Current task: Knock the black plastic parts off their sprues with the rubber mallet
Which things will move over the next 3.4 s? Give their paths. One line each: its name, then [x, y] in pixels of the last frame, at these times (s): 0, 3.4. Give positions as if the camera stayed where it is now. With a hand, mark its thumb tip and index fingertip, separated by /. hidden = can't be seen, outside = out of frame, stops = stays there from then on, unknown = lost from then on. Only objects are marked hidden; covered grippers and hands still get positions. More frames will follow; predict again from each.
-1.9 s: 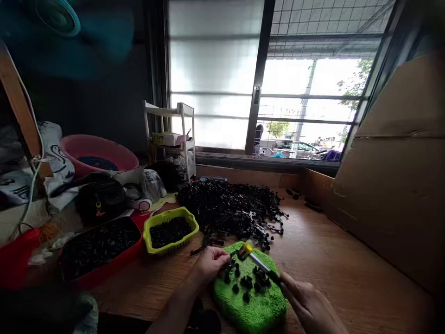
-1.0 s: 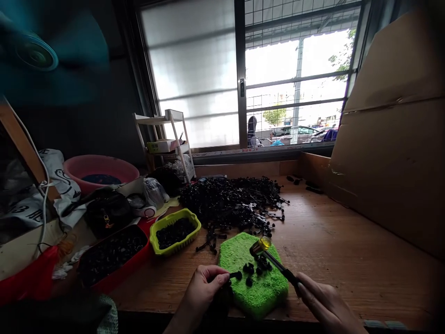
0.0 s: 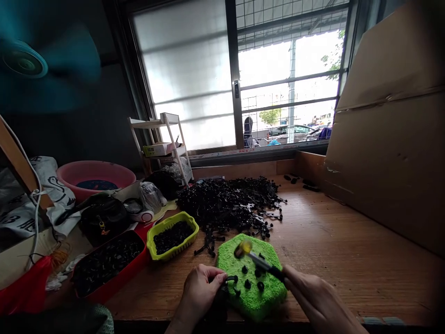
rubber mallet with yellow and black head: [264, 264] [293, 260]
right hand: [286, 278]/[284, 288] [306, 279]/[296, 282]

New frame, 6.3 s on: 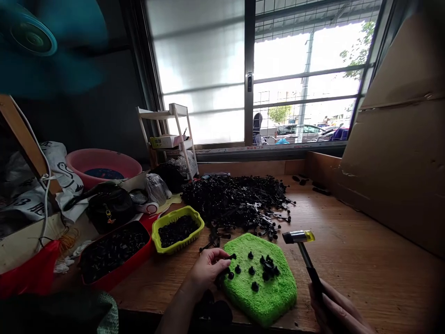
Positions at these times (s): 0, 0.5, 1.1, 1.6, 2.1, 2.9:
rubber mallet with yellow and black head: hidden hidden [266, 261] [273, 255] [302, 261] [318, 261]
black plastic sprue with parts: [227, 263] [230, 267] [232, 266] [232, 265] [223, 256] [247, 237]
left hand: [233, 261]/[232, 259] [232, 262]/[236, 260] [232, 267]/[238, 268] [232, 267]/[235, 273] [225, 251]/[229, 255] [247, 232]/[241, 233]

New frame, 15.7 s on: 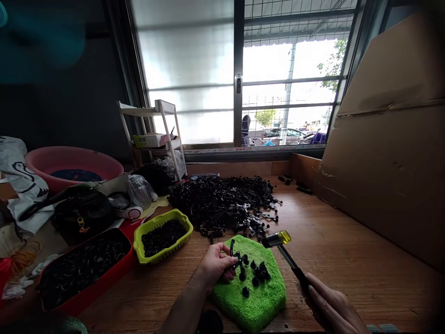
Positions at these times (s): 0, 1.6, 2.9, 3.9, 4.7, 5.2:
rubber mallet with yellow and black head: [293, 264] [278, 266] hidden [312, 261] [309, 260] [287, 258]
black plastic sprue with parts: [236, 257] [232, 255] [237, 287] [229, 255] [246, 246] [245, 246]
left hand: [242, 256]/[230, 253] [236, 253]/[229, 252] [237, 283]/[237, 282] [229, 255]/[228, 247] [245, 243]/[238, 238] [246, 246]/[236, 239]
right hand: [310, 285]/[298, 275] [295, 284]/[291, 294] unknown

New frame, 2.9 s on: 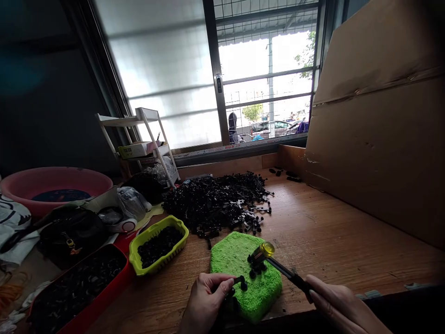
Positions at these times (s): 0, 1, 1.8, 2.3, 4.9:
rubber mallet with yellow and black head: hidden [302, 247] [300, 246] [279, 248] [306, 241]
black plastic sprue with parts: [234, 284] [224, 255] [242, 243] [240, 243] hidden
left hand: [234, 280]/[235, 279] [224, 254]/[223, 247] [240, 240]/[234, 236] [242, 243]/[231, 237] [217, 267]/[220, 275]

